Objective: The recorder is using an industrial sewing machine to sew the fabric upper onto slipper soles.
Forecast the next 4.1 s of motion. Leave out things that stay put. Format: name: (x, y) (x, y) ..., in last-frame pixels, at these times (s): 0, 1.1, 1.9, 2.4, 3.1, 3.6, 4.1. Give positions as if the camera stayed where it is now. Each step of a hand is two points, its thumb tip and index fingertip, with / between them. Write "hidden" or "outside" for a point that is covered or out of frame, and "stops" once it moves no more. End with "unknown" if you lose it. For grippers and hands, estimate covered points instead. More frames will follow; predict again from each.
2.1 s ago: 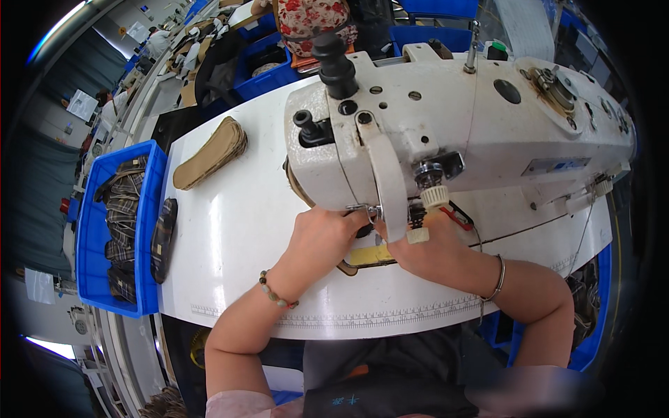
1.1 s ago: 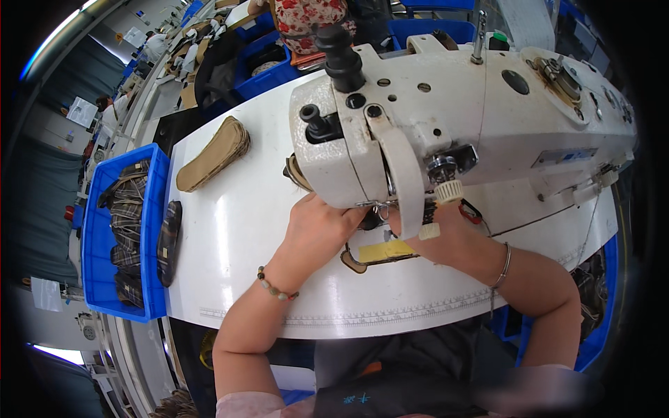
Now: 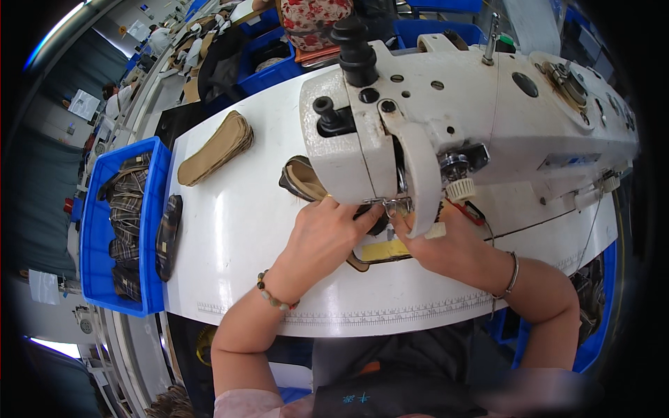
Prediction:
plaid slipper with tan lining: (309, 183) (295, 195) (299, 205) (295, 200) (302, 240) (581, 296) (575, 301)
left hand: (354, 226)/(374, 205) (350, 227)/(363, 210) (354, 235)/(374, 218) (351, 218)/(363, 208) (324, 273)/(346, 253) (255, 237)/(249, 218) (215, 167)/(208, 155)
right hand: (408, 234)/(392, 218) (405, 241)/(414, 238) (403, 249)/(408, 249) (402, 247)/(408, 246) (389, 272)/(385, 256) unknown

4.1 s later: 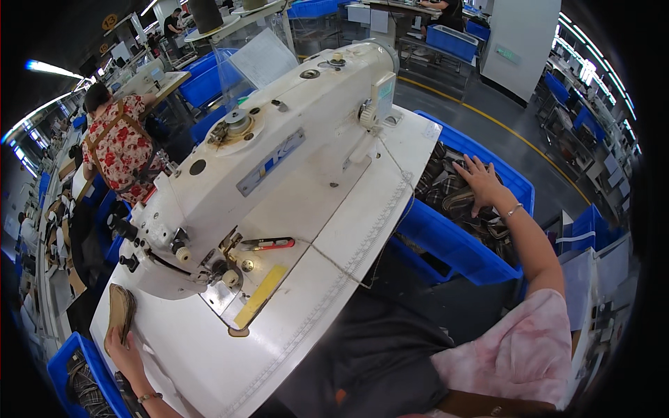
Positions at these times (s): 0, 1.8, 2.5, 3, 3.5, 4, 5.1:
tan slipper sole: (119, 311) (158, 324) (217, 344) (217, 334) (208, 337) stops
dark plaid fabric upper: (125, 390) (125, 390) (129, 393) (142, 399) (199, 393) (237, 379) (254, 385)
left hand: (127, 334)/(117, 328) (157, 339)/(154, 342) (135, 386)/(127, 391) (163, 407)/(137, 394) (261, 380)/(221, 340) (243, 345)/(250, 343) (248, 340)/(271, 350)
right hand: (477, 215)/(456, 163) (457, 160)/(452, 146) (280, 339)/(244, 322) (276, 337)/(247, 323) (252, 337)/(254, 340) (257, 346)/(269, 347) (275, 362)/(280, 356)

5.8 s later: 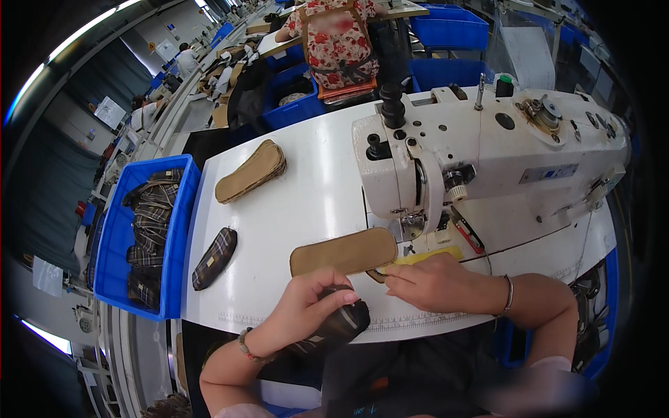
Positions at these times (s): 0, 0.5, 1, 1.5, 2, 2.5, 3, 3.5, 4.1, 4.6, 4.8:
tan slipper sole: (343, 254) (307, 248) (302, 249) (304, 257) (308, 262) (309, 261) (314, 242) (316, 230) (313, 234) stops
dark plaid fabric upper: (332, 326) (353, 268) (355, 267) (355, 270) (360, 275) (362, 273) (365, 261) (364, 252) (363, 254) (366, 260) (366, 253)
left hand: (356, 290)/(352, 291) (390, 244)/(388, 242) (394, 240)/(391, 240) (388, 241)/(387, 235) (387, 235)/(384, 229) (387, 235)/(381, 226) (383, 229)/(388, 218) (388, 216)/(398, 202) (387, 220)/(397, 205) (386, 222)/(394, 207) (388, 215)/(397, 200)
right hand: (394, 299)/(392, 287) (404, 288)/(397, 273) (402, 280)/(402, 272) (406, 273)/(402, 262) (414, 269)/(413, 264) (418, 272)/(414, 267) (418, 269)/(403, 248) (419, 262)/(404, 242) (415, 262)/(403, 241) (413, 265)/(403, 244) (419, 260)/(406, 239)

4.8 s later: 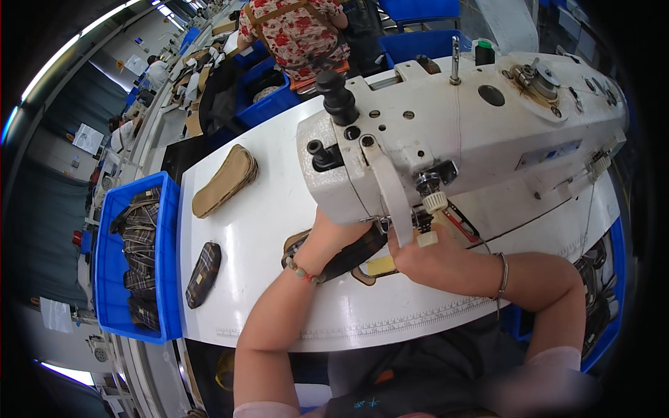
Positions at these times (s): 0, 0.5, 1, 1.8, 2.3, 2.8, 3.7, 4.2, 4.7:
tan slipper sole: (295, 240) (293, 240) (295, 238) (292, 237) (291, 236) hidden hidden hidden (362, 312)
dark plaid fabric upper: (347, 256) (349, 254) (299, 253) (295, 252) (294, 250) (344, 281) (362, 286) (361, 283) (351, 281)
left hand: (370, 208)/(376, 190) (367, 212)/(376, 195) (379, 237)/(381, 221) (383, 237)/(381, 220) (377, 231)/(374, 211) (376, 226)/(378, 210) (371, 228)/(363, 213) (370, 224)/(358, 212) (354, 220)/(350, 209)
right hand: (409, 251)/(391, 230) (410, 245)/(394, 224) (427, 237)/(407, 224) (415, 254)/(404, 238) (413, 262)/(395, 240) (405, 253)/(384, 232) (404, 263)/(397, 249) (410, 278)/(412, 272) (387, 289)/(384, 277)

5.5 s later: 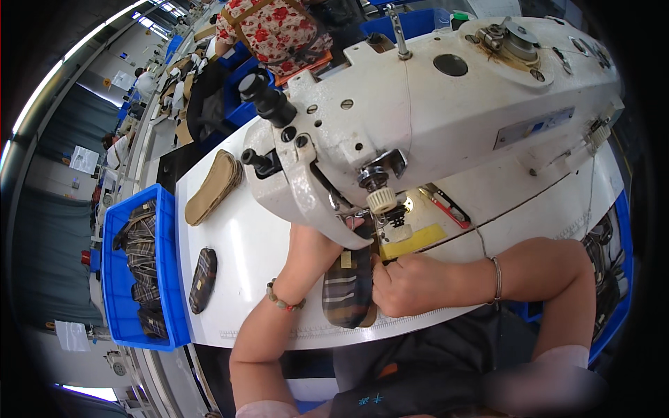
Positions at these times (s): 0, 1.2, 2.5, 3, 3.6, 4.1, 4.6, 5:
dark plaid fabric upper: (348, 277) (345, 241) (339, 237) (337, 239) (341, 226) (367, 232) stops
left hand: (361, 219)/(347, 215) (368, 296)/(379, 254) (351, 279)/(364, 246) (363, 281)/(377, 258) (365, 265)/(379, 242) (351, 243)/(357, 221) (357, 246)/(369, 222) (352, 245)/(364, 220)
right hand: (392, 292)/(391, 279) (398, 283)/(397, 262) (398, 279)/(396, 261) (403, 294)/(399, 281) (400, 283)/(395, 266) (398, 264)/(389, 246) (393, 229)/(395, 229) (398, 228)/(401, 231)

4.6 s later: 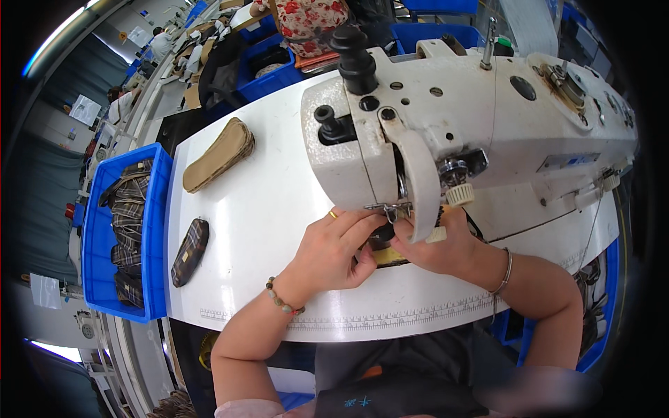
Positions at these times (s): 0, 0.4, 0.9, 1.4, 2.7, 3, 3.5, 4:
left hand: (364, 242)/(383, 219) (358, 240)/(376, 216) (363, 231)/(377, 208) (359, 226)/(375, 212) (370, 250)/(380, 225) (375, 248)/(381, 224) (377, 251)/(384, 225) (371, 238)/(376, 224)
right hand: (403, 231)/(405, 230) (407, 231)/(410, 234) (411, 226)/(409, 223) (402, 238)/(398, 228) (401, 235)/(400, 230) (399, 244)/(403, 243) (408, 273)/(397, 252) (409, 268)/(396, 244)

